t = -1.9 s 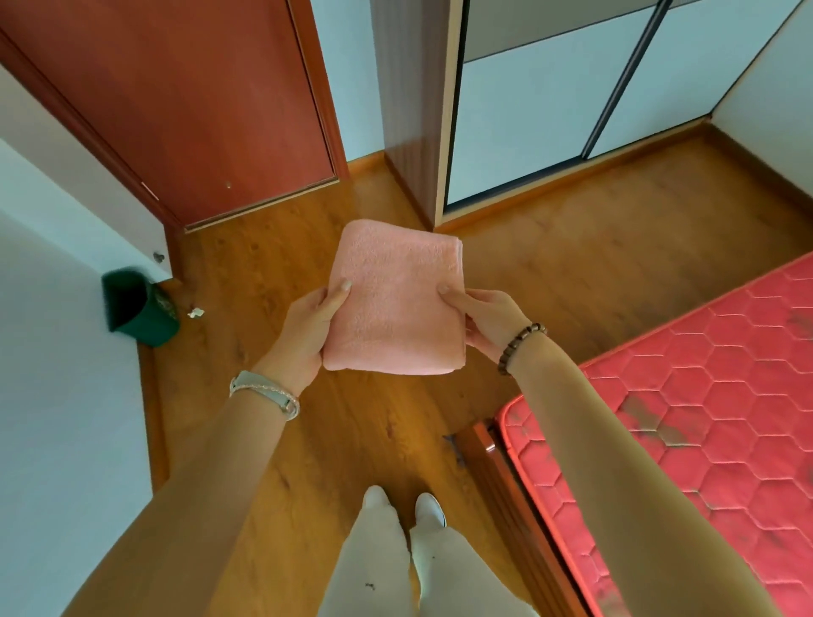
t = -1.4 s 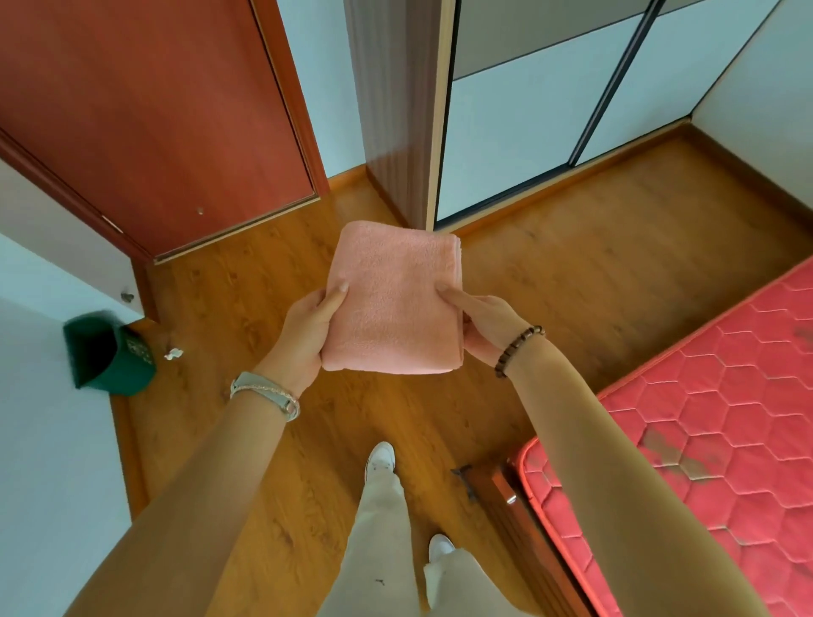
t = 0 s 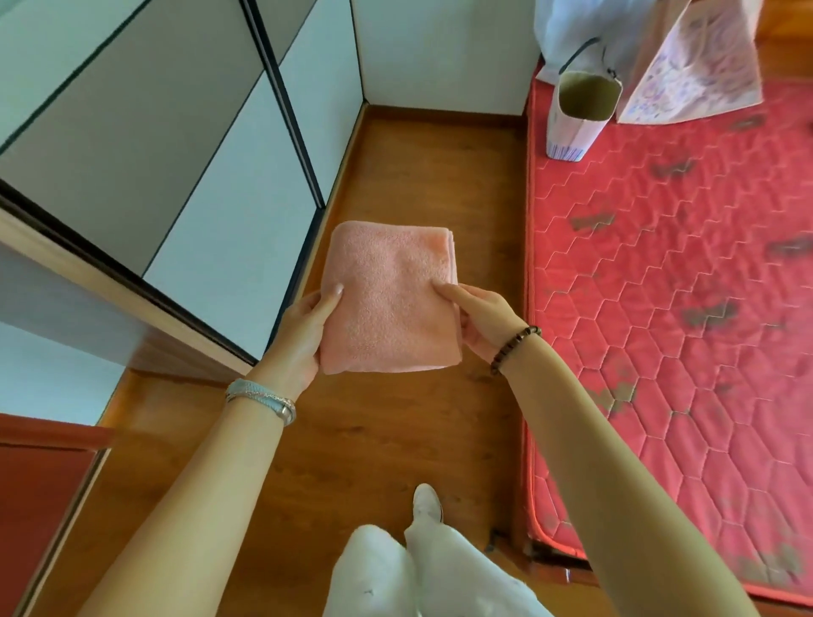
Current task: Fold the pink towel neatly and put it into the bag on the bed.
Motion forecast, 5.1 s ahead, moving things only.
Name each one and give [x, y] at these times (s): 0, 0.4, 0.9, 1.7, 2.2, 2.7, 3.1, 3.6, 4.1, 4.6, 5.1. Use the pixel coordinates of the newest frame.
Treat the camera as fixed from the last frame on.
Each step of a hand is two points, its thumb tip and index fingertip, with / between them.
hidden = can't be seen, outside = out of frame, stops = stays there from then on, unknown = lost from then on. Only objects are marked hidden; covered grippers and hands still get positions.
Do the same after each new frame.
pink towel: [390, 298] [436, 228] [456, 155] [513, 82] [533, 44] [540, 2] [568, 3] outside [649, 1] [605, 74] [594, 88]
left hand: [343, 280]/[351, 286] [398, 204]/[403, 213] [426, 129]/[431, 139] [492, 60]/[494, 72] [516, 24]/[516, 39] outside outside/[561, 1] outside outside [608, 17]/[609, 28] [592, 48]/[591, 60]
right hand: [433, 284]/[427, 293] [476, 219]/[469, 226] [494, 158]/[492, 160] [545, 87]/[538, 96] [558, 41]/[553, 57] [556, 0]/[557, 19] [583, 5]/[586, 19] outside/[637, 13] [662, 5]/[663, 16] [614, 70]/[609, 88] [602, 87]/[597, 100]

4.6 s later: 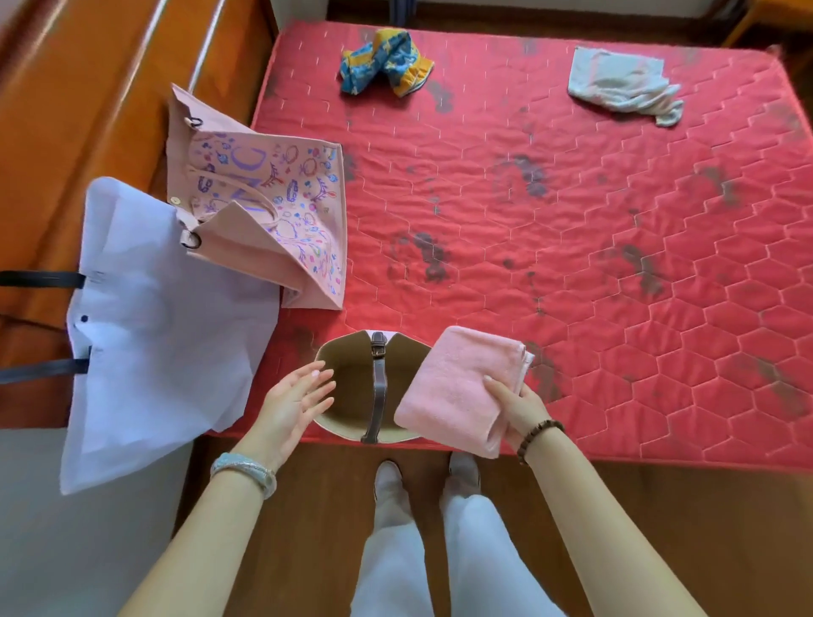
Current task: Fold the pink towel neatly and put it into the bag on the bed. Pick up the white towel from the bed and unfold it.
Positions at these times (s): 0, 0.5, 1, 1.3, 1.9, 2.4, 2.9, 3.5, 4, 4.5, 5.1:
pink towel: [462, 389] [440, 393] [399, 395] [391, 389] [386, 391] [382, 390] [384, 392] [383, 396] [383, 396] [383, 396] hidden
left hand: [316, 372]/[323, 364] [335, 388]/[338, 381] [365, 380]/[373, 389] [362, 393]/[347, 371] [361, 390]/[365, 386] [360, 381]/[360, 386] [361, 365]/[370, 375] [321, 351]/[329, 345] [326, 282]/[351, 274] [524, 272]/[550, 256] outside
right hand: [480, 382]/[484, 382] [458, 386]/[458, 387] [419, 384]/[414, 388] [426, 390]/[437, 372] [417, 386]/[414, 384] [403, 377]/[409, 378] [408, 361]/[406, 372] [443, 350]/[422, 354] [541, 316]/[510, 301] outside outside

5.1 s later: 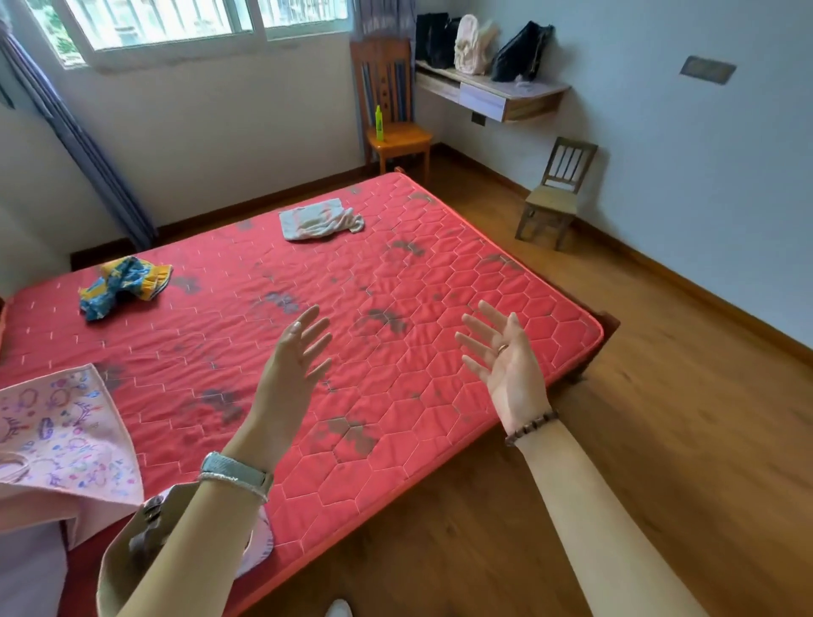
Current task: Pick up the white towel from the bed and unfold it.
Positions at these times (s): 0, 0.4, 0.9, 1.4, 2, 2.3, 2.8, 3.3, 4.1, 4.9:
left hand: [297, 326]/[321, 309] [449, 305]/[472, 291] [558, 259]/[574, 255] [628, 225]/[644, 229] [741, 212]/[748, 216] [765, 198]/[765, 204] [739, 161]/[745, 166] [721, 138]/[726, 143] [703, 117]/[710, 111] [619, 90]/[611, 94]
right hand: [509, 311]/[475, 305] [651, 335]/[613, 320] [762, 316]/[719, 302] outside/[794, 282] outside outside outside outside outside/[790, 120] [685, 83]/[669, 88]

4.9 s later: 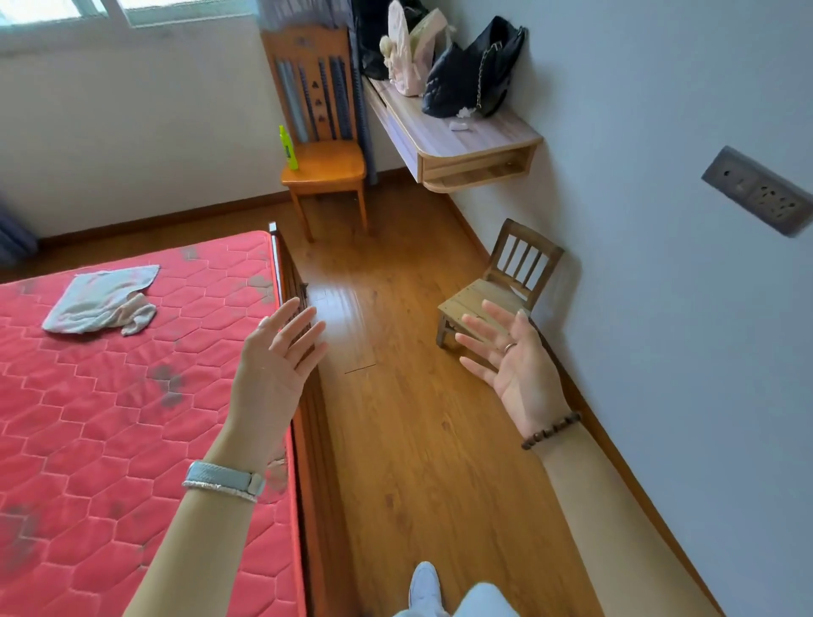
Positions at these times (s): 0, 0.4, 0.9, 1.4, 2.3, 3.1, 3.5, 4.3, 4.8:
left hand: [272, 319]/[296, 303] [221, 231]/[242, 216] [214, 166]/[223, 156] [201, 140]/[208, 138] [160, 93]/[168, 91] [176, 62]/[184, 64] [164, 52]/[172, 56] [122, 62]/[126, 69] [107, 65]/[106, 71]
right hand: [515, 312]/[482, 306] [432, 195]/[404, 199] [373, 111]/[352, 119] [339, 100]/[324, 109] [266, 59]/[257, 69] [263, 29]/[255, 37] [246, 19]/[239, 27] [184, 14]/[178, 22] [137, 14]/[131, 17]

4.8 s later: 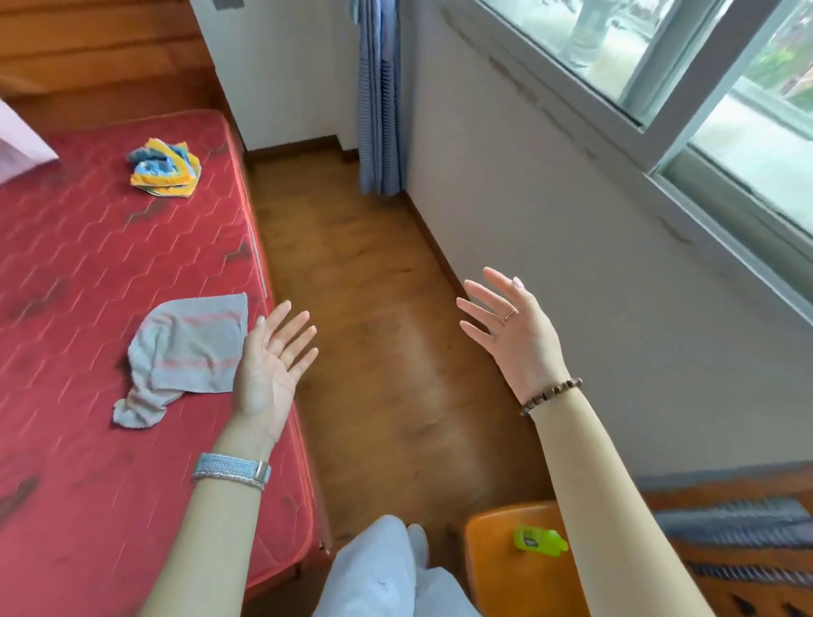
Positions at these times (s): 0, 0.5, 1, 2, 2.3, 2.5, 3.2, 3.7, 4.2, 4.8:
white towel with orange stripes: [184, 351] [184, 351] [184, 351] [184, 351] [184, 351] [184, 351] [184, 351] [184, 351] [180, 339] [75, 284]
left hand: [263, 316]/[290, 303] [203, 262]/[224, 253] [132, 215]/[155, 209] [99, 248]/[102, 240] [97, 291]/[103, 290] [98, 314]/[109, 316] [190, 355]/[187, 364] [228, 381]/[224, 391] [206, 362]/[206, 364] outside
right hand: [504, 281]/[485, 272] [390, 182]/[371, 183] [287, 114]/[274, 122] [165, 140]/[155, 153] [140, 180]/[136, 191] [131, 205]/[131, 216] [198, 281]/[195, 282] [224, 288]/[222, 288] [212, 288]/[216, 290] [28, 194]/[28, 197]

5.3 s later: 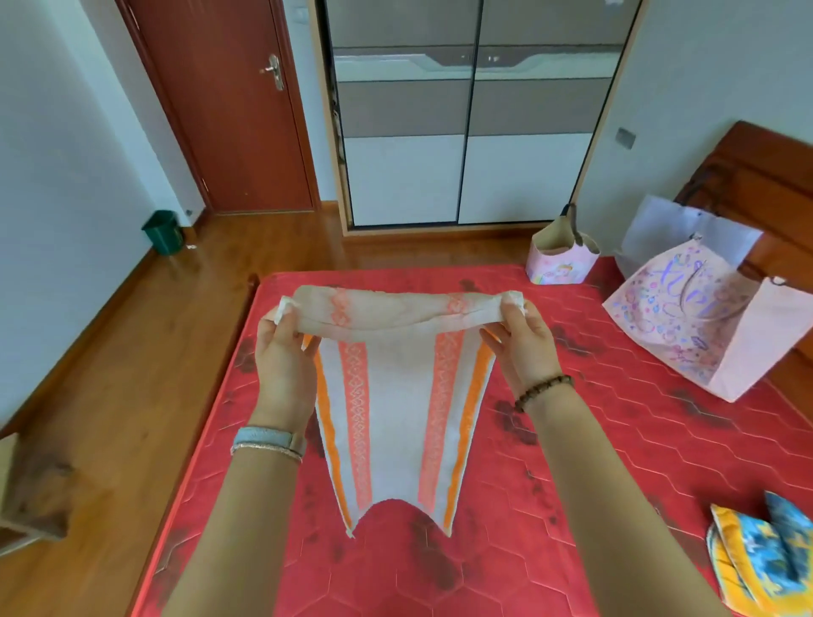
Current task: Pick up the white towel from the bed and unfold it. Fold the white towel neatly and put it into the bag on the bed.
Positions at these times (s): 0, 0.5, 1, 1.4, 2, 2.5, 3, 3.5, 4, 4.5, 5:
white towel with orange stripes: [400, 401] [384, 359] [400, 509] [400, 568] [400, 565] [403, 558] [401, 557] [400, 553] [401, 577] [401, 582] [403, 594]
left hand: [297, 307]/[296, 304] [253, 333]/[253, 335] [300, 530]/[300, 529] outside [330, 611]/[324, 601] [340, 610]/[334, 571] [338, 603]/[335, 571] outside outside outside outside
right hand: [501, 301]/[495, 304] [515, 309]/[506, 314] [517, 494]/[512, 505] [500, 593]/[500, 603] [472, 606]/[473, 586] [473, 585]/[469, 551] [467, 584]/[460, 546] outside outside outside outside

